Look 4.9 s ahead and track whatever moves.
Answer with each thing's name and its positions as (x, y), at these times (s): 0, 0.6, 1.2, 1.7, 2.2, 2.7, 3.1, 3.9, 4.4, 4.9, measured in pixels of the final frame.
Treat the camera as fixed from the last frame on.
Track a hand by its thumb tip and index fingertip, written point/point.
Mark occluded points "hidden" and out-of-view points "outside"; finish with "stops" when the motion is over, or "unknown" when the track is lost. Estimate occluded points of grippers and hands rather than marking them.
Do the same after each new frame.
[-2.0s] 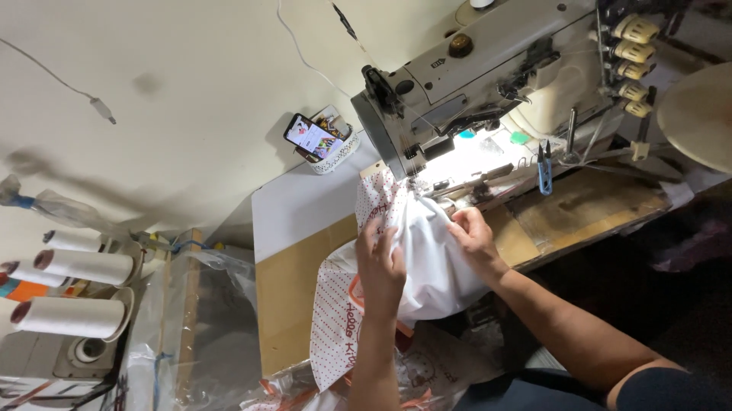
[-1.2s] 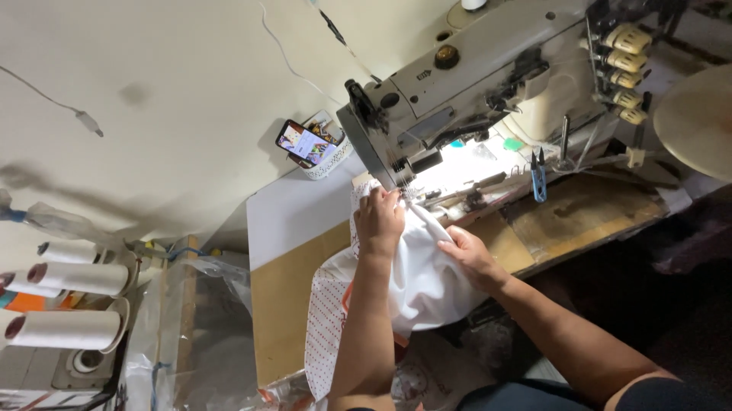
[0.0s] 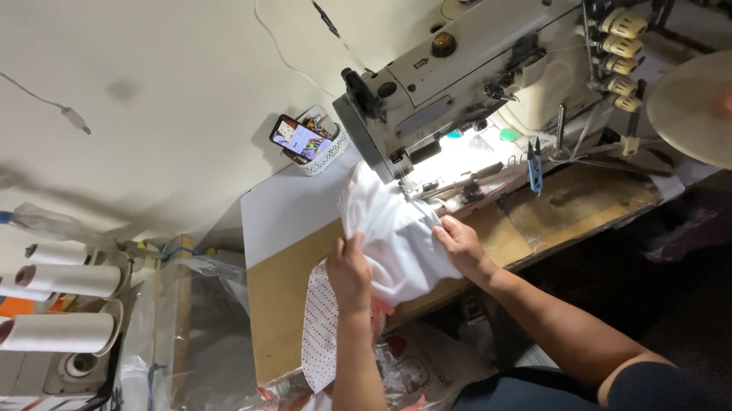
white dotted garment with orange trim: (320, 325) (320, 325) (309, 358) outside outside stops
white dotted garment with orange trim: (395, 240) (359, 226) (342, 243) stops
white dotted garment with orange trim: hidden hidden hidden outside (408, 403) (400, 394) (406, 398) (373, 409) (390, 410) (386, 408)
left hand: (354, 247)/(361, 237) (411, 222)/(413, 206) (315, 356)/(313, 348) outside (403, 403)/(411, 400) (398, 396)/(397, 391) (408, 390)/(410, 389) (345, 403)/(346, 409) (349, 390)/(352, 393) (343, 401)/outside
right hand: (435, 227)/(438, 238) (429, 218)/(433, 235) (385, 311)/(373, 290) (347, 348)/(349, 339) (433, 387)/(431, 378) (428, 392)/(429, 384) (413, 375)/(422, 382) (422, 337)/(427, 339) (439, 342)/(439, 347) (441, 319)/(429, 319)

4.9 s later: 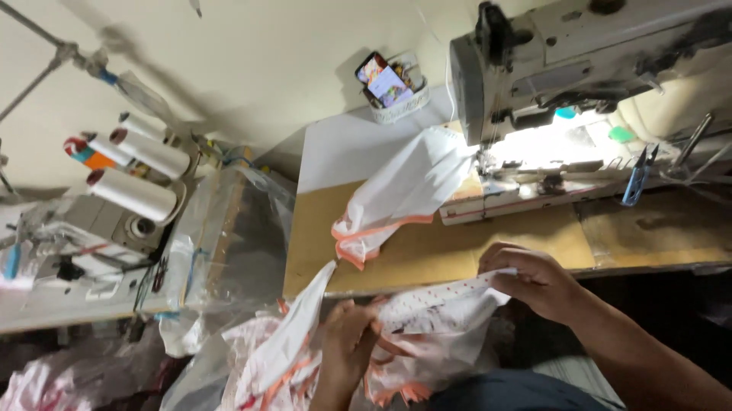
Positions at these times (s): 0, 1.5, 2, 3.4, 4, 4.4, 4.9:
white dotted garment with orange trim: (435, 325) (487, 250) (486, 263) (499, 262) (503, 256) (490, 240) (471, 245)
left hand: (376, 318)/(374, 333) (477, 168)/(487, 175) (486, 198)/(489, 174) (494, 202)/(488, 172) (493, 194)/(486, 172) (450, 267)/(457, 250) (417, 280)/(423, 263)
right hand: (493, 280)/(480, 277) (490, 200)/(491, 214) (488, 206)/(493, 215) (497, 208)/(492, 220) (507, 199)/(506, 212) (499, 206)/(498, 208) (507, 238)/(511, 232)

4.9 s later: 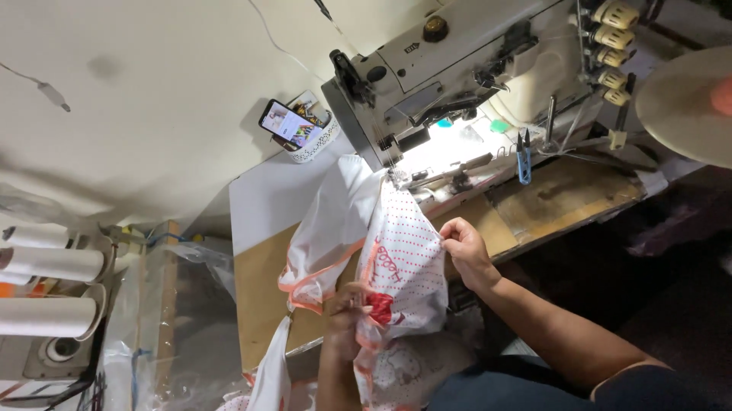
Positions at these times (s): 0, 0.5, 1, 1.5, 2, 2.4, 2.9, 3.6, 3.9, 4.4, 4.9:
white dotted garment with orange trim: (403, 268) (406, 265) (395, 264) (403, 253) (408, 255) (401, 251) (394, 238) (398, 243) (401, 247) (400, 238) (401, 239)
left hand: (370, 313)/(370, 295) (371, 322)/(385, 306) (334, 256)/(351, 242) (379, 313)/(396, 292) (381, 325)/(402, 308) (368, 307)/(385, 287) (378, 287)/(385, 284) (378, 317)/(390, 314) (380, 301)/(390, 297) (379, 292)/(388, 287) (377, 292)/(387, 278)
right hand: (442, 244)/(443, 237) (442, 234)/(432, 238) (425, 224)/(431, 237) (437, 245)/(430, 236) (446, 241)/(440, 238) (429, 232)/(435, 246) (426, 228)/(418, 227) (436, 226)/(430, 232) (426, 227)/(435, 238) stops

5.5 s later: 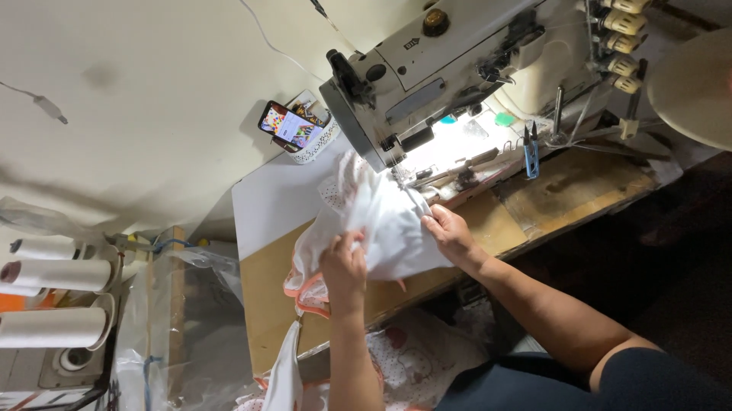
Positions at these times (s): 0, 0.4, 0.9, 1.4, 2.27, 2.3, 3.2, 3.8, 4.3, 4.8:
white dotted garment with orange trim: (387, 226) (359, 202) (352, 202) stops
white dotted garment with orange trim: hidden hidden (408, 397) (417, 395) (389, 372) (385, 360) (410, 274) (406, 272) (409, 252) (392, 258)
left hand: (353, 251)/(361, 240) (415, 221)/(413, 205) (361, 268)/(359, 244) (393, 403)/(396, 383) (334, 388)/(329, 383) (326, 389)/(320, 385) (391, 212)/(405, 202) (421, 220)/(406, 195) (406, 267)/(400, 244) (334, 251)/(345, 246)
right hand: (424, 217)/(430, 227) (420, 208)/(425, 222) (438, 280)/(438, 287) (451, 350)/(451, 348) (437, 329)/(434, 333) (435, 324)/(432, 331) (424, 214)/(415, 221) (428, 229)/(429, 237) (423, 215)/(429, 229) (424, 222)/(436, 234)

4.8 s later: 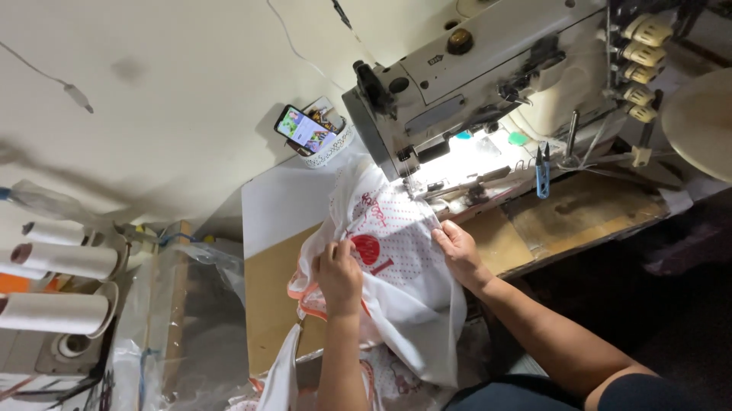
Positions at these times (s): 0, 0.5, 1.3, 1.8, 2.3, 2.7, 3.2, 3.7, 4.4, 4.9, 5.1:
white dotted garment with orange trim: (400, 263) (403, 265) (403, 257) (410, 264) (411, 254) (413, 252) (415, 254) stops
left hand: (341, 253)/(354, 248) (414, 370)/(414, 332) (394, 329)/(410, 310) (398, 319)/(412, 300) (394, 293)/(403, 268) (395, 296)/(404, 272) (394, 292)/(404, 270) (389, 189)/(390, 180) (394, 179)/(387, 174) stops
right hand: (434, 231)/(445, 243) (432, 234)/(432, 233) (455, 251)/(452, 242) (442, 247)/(454, 261) (443, 223)/(443, 224) (455, 229)/(444, 239) (460, 237)/(457, 230) (445, 234)/(448, 250) (447, 241)/(446, 250) (447, 248)/(444, 259) (448, 247)/(446, 253)

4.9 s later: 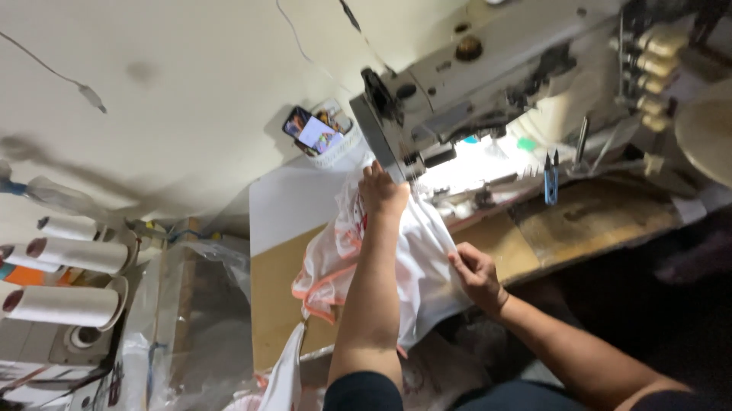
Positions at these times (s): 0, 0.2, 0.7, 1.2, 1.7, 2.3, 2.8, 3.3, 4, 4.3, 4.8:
white dotted garment with orange trim: (323, 274) (323, 274) (323, 274) (323, 274) (323, 274) (323, 274) (323, 274) (323, 274) outside outside outside
white dotted garment with orange trim: hidden hidden hidden hidden hidden hidden hidden (337, 252) outside outside outside
white dotted garment with orange trim: (417, 260) (421, 258) (414, 257) (416, 256) (410, 247) (409, 250) (381, 224) (378, 218) (344, 256) (349, 276) (349, 276)
left hand: (397, 182)/(392, 171) (398, 183)/(390, 173) (410, 322)/(414, 292) (417, 328)/(421, 300) (399, 289)/(407, 259) (392, 289)/(400, 262) (440, 242)/(439, 222) (342, 221)/(336, 202) outside outside (397, 410)/(398, 408)
right hand: (453, 250)/(450, 261) (454, 250)/(451, 256) (464, 263)/(469, 253) (454, 261)/(471, 274) (449, 235)/(450, 236) (454, 249)/(453, 261) (446, 225)/(446, 235) (449, 241)/(447, 245) (361, 295)/(361, 279) (365, 316)/(378, 310) (433, 403)/(427, 400)

